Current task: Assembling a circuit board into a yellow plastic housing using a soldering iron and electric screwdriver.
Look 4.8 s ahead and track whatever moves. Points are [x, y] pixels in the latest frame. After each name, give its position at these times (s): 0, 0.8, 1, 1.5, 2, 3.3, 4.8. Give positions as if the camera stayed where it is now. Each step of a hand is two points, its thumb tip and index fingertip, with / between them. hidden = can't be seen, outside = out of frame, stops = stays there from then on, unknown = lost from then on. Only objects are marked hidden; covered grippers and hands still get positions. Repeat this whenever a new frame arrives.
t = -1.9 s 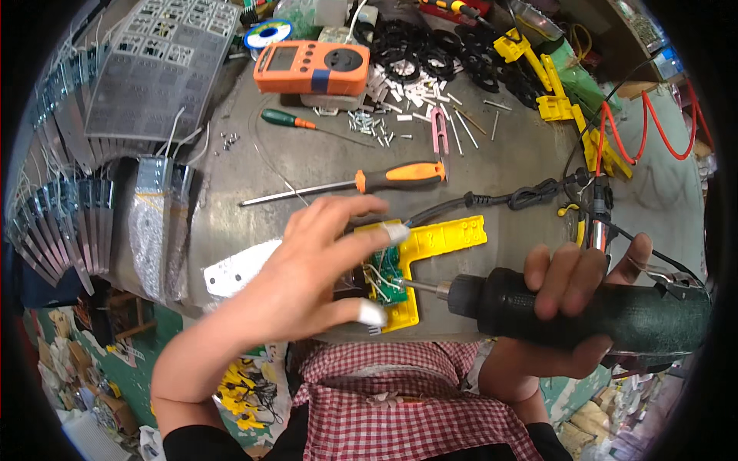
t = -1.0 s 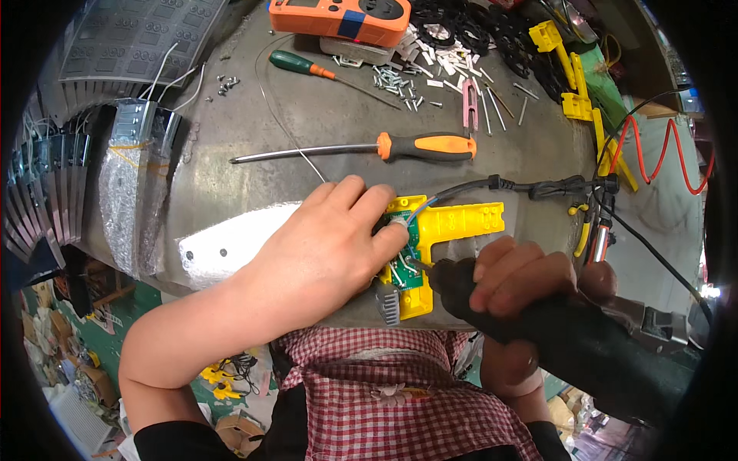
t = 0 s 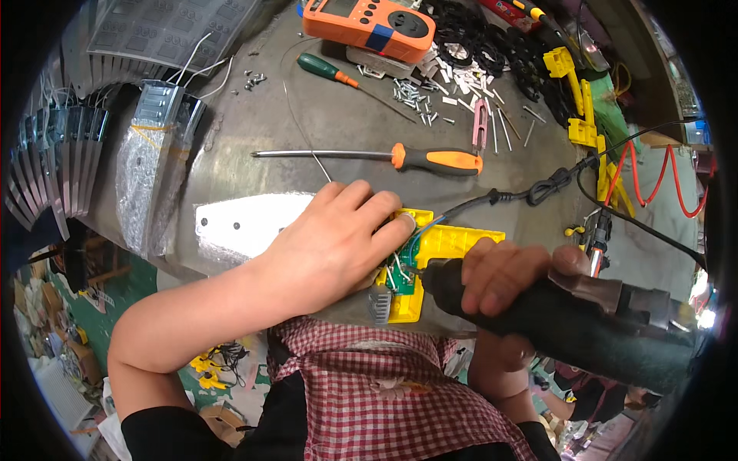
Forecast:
dark green electric screwdriver: [553, 319] [591, 244] [597, 255] stops
yellow housing with circuit board and heating plate: [404, 263] [369, 253] [373, 246] [335, 178] [309, 146] [305, 146] [307, 164]
black bundled power cord with plug: [548, 187] [548, 187] [548, 187] [574, 65] outside outside [558, 83]
left hand: [364, 267]/[404, 223] [227, 193]/[230, 141] [285, 286]/[325, 215] [281, 245]/[276, 205] [274, 234]/[257, 189] [310, 219]/[304, 125] [275, 277]/[258, 219]
right hand: [514, 373]/[562, 241] [568, 270]/[595, 253] [568, 193]/[578, 176] [519, 89]/[517, 71] outside [404, 12]/[410, 4] [569, 156]/[576, 139]

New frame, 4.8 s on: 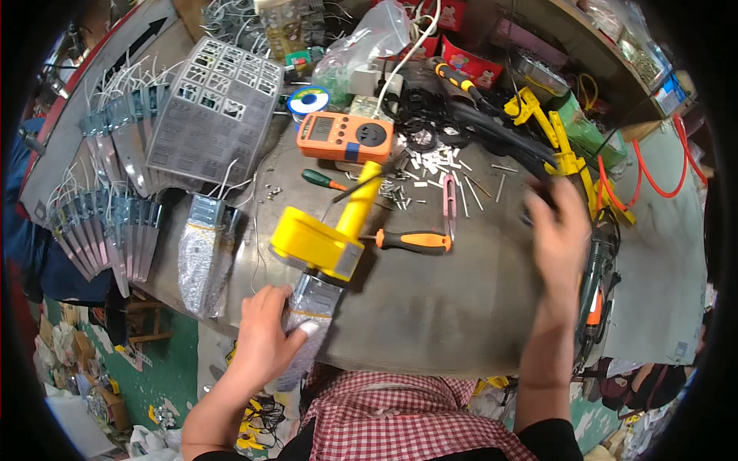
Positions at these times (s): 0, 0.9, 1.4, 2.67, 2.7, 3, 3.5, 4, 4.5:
yellow housing with circuit board and heating plate: [323, 248] [411, 311] [407, 307] [410, 309] [411, 309] [415, 305] [415, 306] [402, 302] [403, 304]
orange and black screwdriver: [381, 239] [371, 226] [365, 229] stops
black bundled power cord with plug: [507, 138] [547, 289] [547, 289] [547, 289] [547, 289] [552, 292] [561, 307] [538, 307] [538, 307]
left hand: [303, 332]/[289, 289] [382, 334]/[402, 273] [381, 341]/[396, 255] [385, 340]/[413, 295] [385, 341]/[413, 295] [381, 275]/[406, 234] [421, 317]/[457, 298] [430, 352]/[447, 314] [435, 356]/[451, 322]
right hand: [531, 200]/[537, 181] [424, 243]/[428, 228] [400, 326]/[401, 307] [409, 338]/[402, 317] [411, 338]/[403, 316] [515, 303]/[515, 282] [496, 309]/[500, 293] [447, 298]/[446, 286] [400, 287]/[402, 278]

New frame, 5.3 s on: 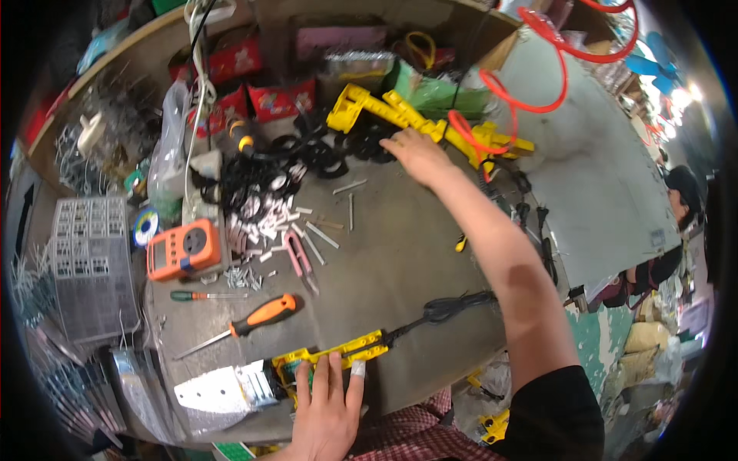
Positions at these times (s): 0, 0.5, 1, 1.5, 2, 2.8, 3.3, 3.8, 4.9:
yellow housing with circuit board and heating plate: [297, 375] [306, 371] [306, 371] [281, 368] [314, 377] [301, 365] [301, 376] [301, 376] [310, 372]
yellow plastic housing cover: [422, 124] [372, 250] [460, 301] [384, 374] [317, 382] [331, 377] [317, 379] [317, 379] [328, 375]
orange and black screwdriver: [235, 330] [235, 330] [235, 330] [235, 330] [235, 330] [235, 330] [242, 323] [421, 187] [402, 193]
left hand: [361, 400]/[357, 359] [361, 399]/[359, 361] [362, 398]/[362, 360] [321, 418]/[305, 369] [332, 427]/[320, 407] [381, 380]/[368, 323] [212, 322]/[205, 301] [279, 293]/[284, 278] [326, 445]/[329, 428]
right hand: [406, 157]/[385, 142] [408, 280]/[402, 255] [419, 322]/[406, 299] [381, 363]/[363, 336] [334, 403]/[305, 346] [373, 359]/[370, 349] [290, 315]/[260, 302] [447, 214]/[442, 189] [270, 220]/[265, 215]

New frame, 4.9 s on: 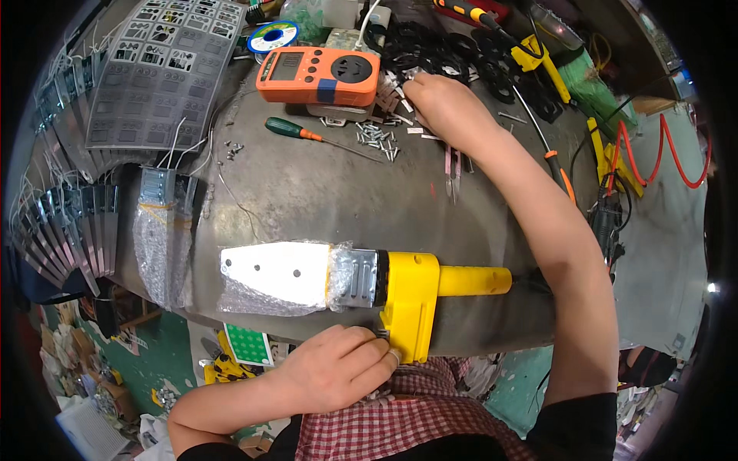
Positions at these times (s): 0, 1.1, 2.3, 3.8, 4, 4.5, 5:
yellow housing with circuit board and heating plate: [394, 280] [395, 273] [400, 285] [400, 285] [400, 285] [400, 285] [410, 296]
yellow plastic housing cover: [414, 292] [410, 287] [416, 299] [416, 299] [416, 299] [416, 299] [418, 310]
long silver screw: [473, 144] [473, 144] hidden [453, 144] [475, 151] [458, 324] [437, 307]
long silver screw: [466, 150] [466, 150] hidden hidden hidden [449, 241] hidden
left hand: [376, 371]/[395, 354] [371, 372]/[390, 360] [376, 171]/[386, 155] [452, 234]/[456, 211] [458, 165]/[457, 151] [453, 237]/[463, 215] [427, 264]/[468, 251]
right hand: [419, 104]/[415, 96] [422, 366]/[426, 353] [424, 158]/[421, 148] [464, 164]/[471, 153] [485, 171]/[490, 164] [462, 327]/[469, 317] [447, 325]/[451, 317]

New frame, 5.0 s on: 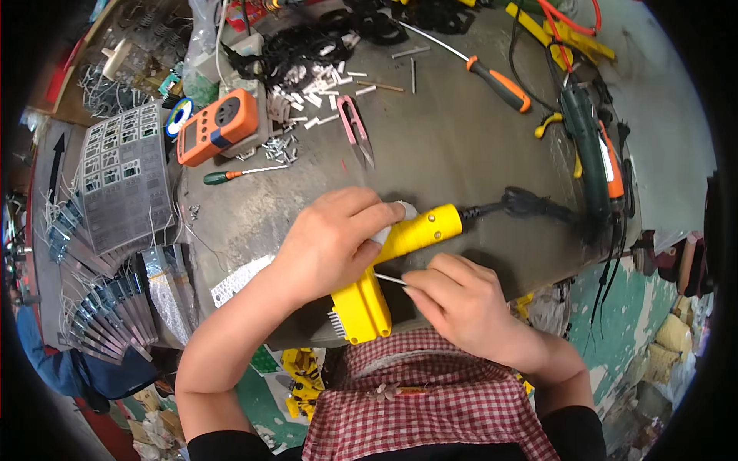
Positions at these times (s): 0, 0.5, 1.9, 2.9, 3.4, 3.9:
dark green electric screwdriver: [588, 150] [588, 150] [588, 150] [588, 150] [588, 150] [590, 111]
yellow housing with circuit board and heating plate: [352, 277] [357, 283] [327, 278] [330, 277] [331, 270] [354, 275]
yellow plastic housing cover: [363, 288] [373, 280] [344, 286] [344, 286] [346, 281] [371, 278]
long silver screw: [391, 279] hidden [367, 286] [367, 286] hidden hidden
long silver screw: hidden hidden [397, 216] [375, 247] hidden hidden
left hand: [370, 239]/[401, 210] [343, 272]/[373, 236] [361, 225]/[365, 204] [345, 293]/[335, 238] [354, 288]/[320, 229] [404, 271]/[414, 218]
right hand: [418, 293]/[415, 284] [373, 312]/[366, 288] [446, 209]/[437, 171] [392, 251]/[369, 220] [371, 283]/[331, 210] [555, 160]/[579, 81]

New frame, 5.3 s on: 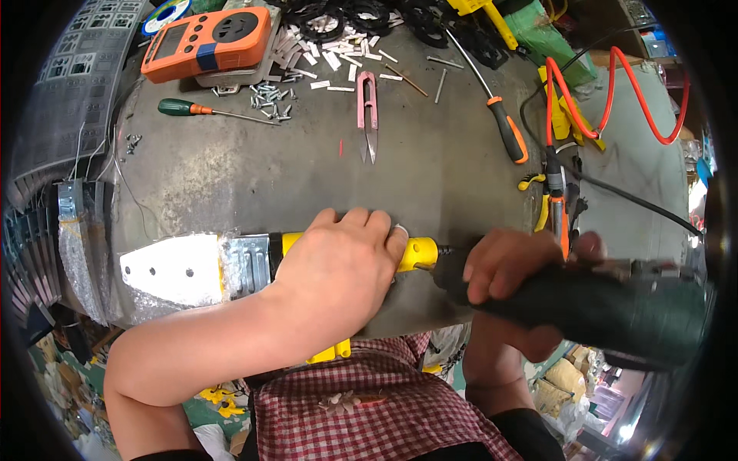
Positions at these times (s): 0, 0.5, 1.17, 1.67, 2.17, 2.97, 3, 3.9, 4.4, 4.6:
dark green electric screwdriver: [577, 302] [583, 313] [518, 411] [521, 414] [459, 452] [516, 347] [506, 340] [530, 269] [505, 271] [501, 271]
yellow housing with circuit board and heating plate: [317, 259] [344, 247] [361, 240] [358, 243] [349, 249] [342, 296] [340, 295] [334, 294] stops
yellow plastic housing cover: [340, 271] [369, 258] [387, 262] [383, 259] [372, 262] [359, 309] [356, 307] [352, 307] stops
left hand: [376, 281]/[389, 239] [399, 256]/[414, 219] [419, 238]/[423, 196] [387, 280]/[391, 194] [330, 279]/[384, 237] [316, 315]/[361, 297] [316, 315]/[361, 298] [297, 330]/[312, 252] [313, 336]/[290, 221] [298, 326]/[295, 227]
right hand: [551, 344]/[586, 181] [549, 347]/[615, 197] [490, 441]/[523, 377] [538, 422]/[472, 411] outside/[435, 423] [455, 394]/[453, 283] [455, 383]/[436, 279] [586, 261]/[571, 221] [565, 265]/[548, 228] [563, 264]/[546, 227]

